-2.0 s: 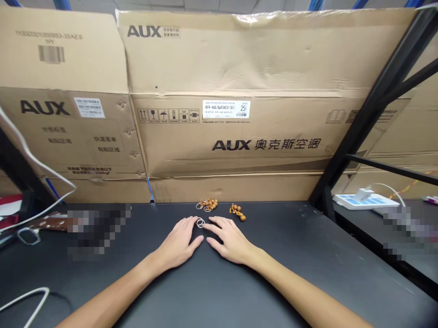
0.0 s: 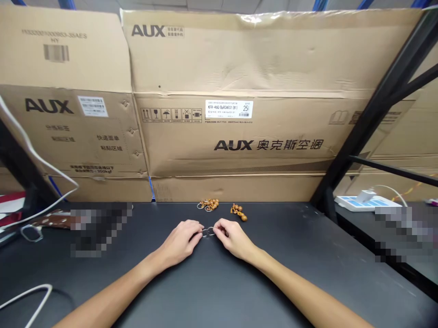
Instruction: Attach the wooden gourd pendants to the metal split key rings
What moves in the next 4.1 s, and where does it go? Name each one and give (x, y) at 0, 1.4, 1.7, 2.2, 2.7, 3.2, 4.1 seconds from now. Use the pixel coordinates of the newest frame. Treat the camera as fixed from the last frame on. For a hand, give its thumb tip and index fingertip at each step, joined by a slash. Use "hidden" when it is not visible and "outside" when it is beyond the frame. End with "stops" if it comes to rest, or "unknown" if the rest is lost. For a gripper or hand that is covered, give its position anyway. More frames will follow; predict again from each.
silver metal split key ring: (204, 232) (195, 223) (187, 219) stops
silver metal split key ring: (211, 231) (212, 226) (209, 228) (201, 234) (200, 232) (202, 234) hidden
wooden gourd pendant: (242, 215) (242, 215) (242, 215) (229, 216) (219, 225) (215, 232) (209, 237)
left hand: (201, 233)/(207, 234) (192, 226)/(195, 225) (203, 237)/(210, 227) (204, 237)/(201, 237) (201, 232)/(204, 235) (202, 227)/(201, 237) (205, 230)/(203, 241)
right hand: (215, 228)/(215, 234) (218, 231)/(210, 230) (218, 225)/(215, 218) (231, 221)/(224, 218) (219, 229)/(216, 222) (216, 232)/(211, 228) (211, 238)/(205, 236)

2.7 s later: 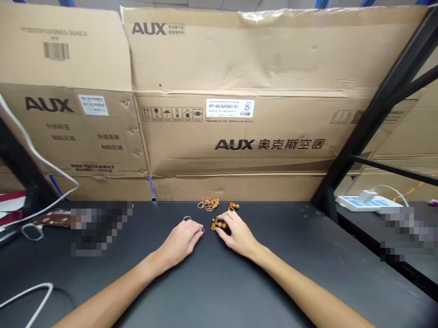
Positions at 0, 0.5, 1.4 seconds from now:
wooden gourd pendant: (220, 224) (216, 231) (210, 237)
right hand: (219, 228)/(216, 221) (216, 231)/(212, 228) (212, 238)/(206, 236)

